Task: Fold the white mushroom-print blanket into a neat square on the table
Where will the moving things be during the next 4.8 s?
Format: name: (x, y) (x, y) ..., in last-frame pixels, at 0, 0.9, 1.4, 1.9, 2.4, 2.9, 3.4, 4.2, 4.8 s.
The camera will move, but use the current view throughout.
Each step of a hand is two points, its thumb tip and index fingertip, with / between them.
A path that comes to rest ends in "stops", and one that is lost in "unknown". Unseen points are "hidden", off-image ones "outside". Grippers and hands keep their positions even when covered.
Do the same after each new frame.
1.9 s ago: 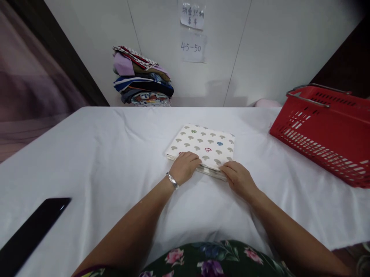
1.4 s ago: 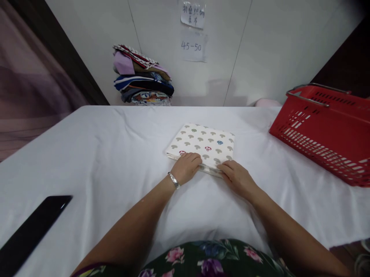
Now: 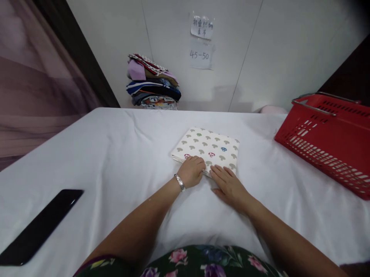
left hand: (200, 171)/(205, 171) (203, 165)/(205, 157) (181, 153)/(180, 146) (191, 169)/(186, 164) (211, 166)/(206, 154) (215, 164)/(208, 151) (213, 165)/(207, 152) (209, 154)/(201, 143) (209, 154)/(202, 144)
right hand: (217, 186)/(209, 173) (220, 183)/(210, 176) (226, 170)/(228, 164) (241, 160)/(238, 154) (219, 170)/(219, 158) (225, 172)/(226, 161) (220, 152)/(221, 143) (212, 145)/(214, 137) (219, 148)/(220, 140)

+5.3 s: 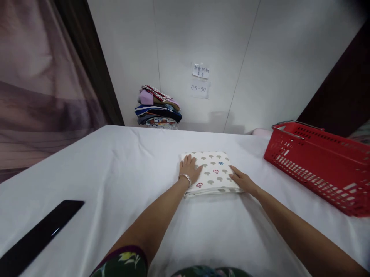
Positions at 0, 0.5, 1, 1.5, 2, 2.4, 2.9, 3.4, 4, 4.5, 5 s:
white mushroom-print blanket: (209, 172) (208, 174) (207, 174) (207, 174) (207, 174) (207, 174) (208, 174) (192, 165) stops
left hand: (201, 166)/(195, 158) (190, 168)/(179, 159) (208, 182)/(205, 171) (206, 182)/(204, 172) (203, 171)/(197, 161) (202, 171)/(196, 162) (191, 168)/(181, 165) (175, 160)/(165, 157) (192, 182)/(193, 179) (194, 180)/(195, 180) (195, 181)/(197, 179)
right hand: (230, 174)/(230, 166) (233, 180)/(236, 172) (211, 183)/(210, 171) (205, 165)/(206, 157) (205, 165)/(206, 157) (221, 166)/(222, 159) (231, 178)/(234, 171) (212, 170)/(216, 161) (211, 182)/(207, 179) stops

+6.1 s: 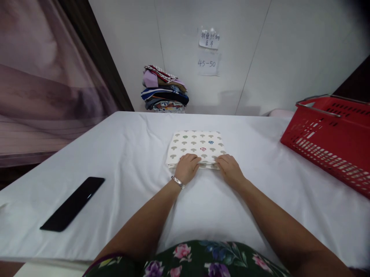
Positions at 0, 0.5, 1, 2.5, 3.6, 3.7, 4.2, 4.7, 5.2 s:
white mushroom-print blanket: (197, 149) (197, 149) (197, 149) (197, 150) (196, 150) (196, 150) (198, 150) (202, 153) (203, 155)
left hand: (199, 164)/(201, 161) (198, 165)/(200, 165) (201, 167)/(203, 163) (184, 165)/(189, 163) (192, 150)/(188, 144) (191, 150)/(186, 142) (182, 146)/(175, 141) (184, 155)/(175, 144) unknown
right hand: (218, 163)/(214, 163) (217, 166)/(213, 164) (216, 168)/(211, 165) (212, 171)/(201, 165) (209, 156)/(207, 149) (207, 153)/(207, 144) (213, 152)/(216, 145) (223, 148)/(221, 141) (207, 141)/(208, 134)

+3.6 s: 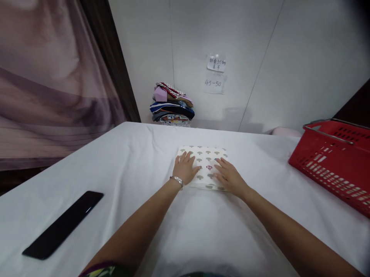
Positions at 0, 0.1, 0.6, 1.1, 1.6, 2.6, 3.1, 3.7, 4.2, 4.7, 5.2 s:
white mushroom-print blanket: (203, 167) (203, 167) (204, 167) (209, 171) (209, 173) (209, 171) (217, 172) (220, 171) (217, 171) (217, 171) (220, 171)
left hand: (199, 168)/(194, 160) (197, 166)/(192, 158) (188, 162)/(181, 155) (190, 172)/(181, 159) unknown
right hand: (217, 175)/(214, 167) (214, 171)/(214, 162) (221, 170)/(223, 162) (231, 167)/(228, 159) (213, 158)/(214, 150) (236, 177)/(237, 168) (245, 171)/(243, 164) (207, 205)/(204, 187) (210, 202)/(204, 189) stops

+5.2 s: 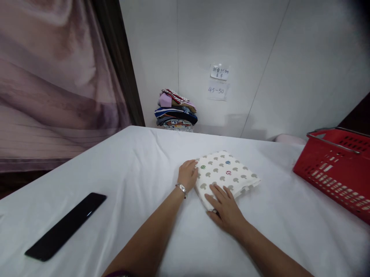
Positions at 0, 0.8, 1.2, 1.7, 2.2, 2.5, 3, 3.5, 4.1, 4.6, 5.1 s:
white mushroom-print blanket: (223, 177) (221, 177) (220, 175) (214, 174) stops
left hand: (196, 170)/(198, 164) (216, 199)/(214, 184) (215, 208)/(219, 189) (198, 194)/(201, 182) (206, 191)/(208, 187) (206, 191)/(209, 189) (209, 194)/(213, 192) (220, 197)/(223, 187) (220, 197)/(225, 188) (217, 199)/(227, 194) (219, 200)/(227, 195)
right hand: (211, 211)/(205, 197) (225, 195)/(220, 191) (250, 180)/(250, 175) (242, 184)/(240, 178) (227, 195)/(222, 190) (228, 194)/(225, 195) (226, 195)/(223, 197) (225, 196)/(225, 199) (227, 181)/(223, 183) (219, 174)/(218, 167) (216, 168)/(215, 161)

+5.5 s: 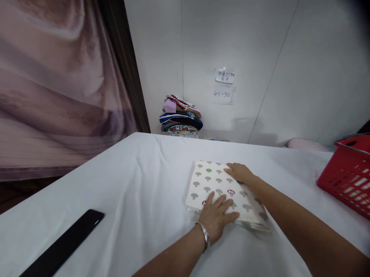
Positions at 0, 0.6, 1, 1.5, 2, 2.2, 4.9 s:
white mushroom-print blanket: (224, 192) (232, 195) (232, 195) (232, 196) (232, 196) (232, 196) (227, 196)
left hand: (225, 219)/(238, 215) (213, 203)/(221, 203) (218, 205)/(220, 204) (217, 203)/(220, 204) (212, 199)/(213, 192) (209, 194)/(199, 180) (215, 183)/(212, 187)
right hand: (226, 169)/(227, 165) (242, 185)/(240, 178) (231, 202)/(227, 189) (232, 241)/(220, 224) (232, 238)/(218, 225) (232, 241)/(220, 229) (247, 191)/(252, 180)

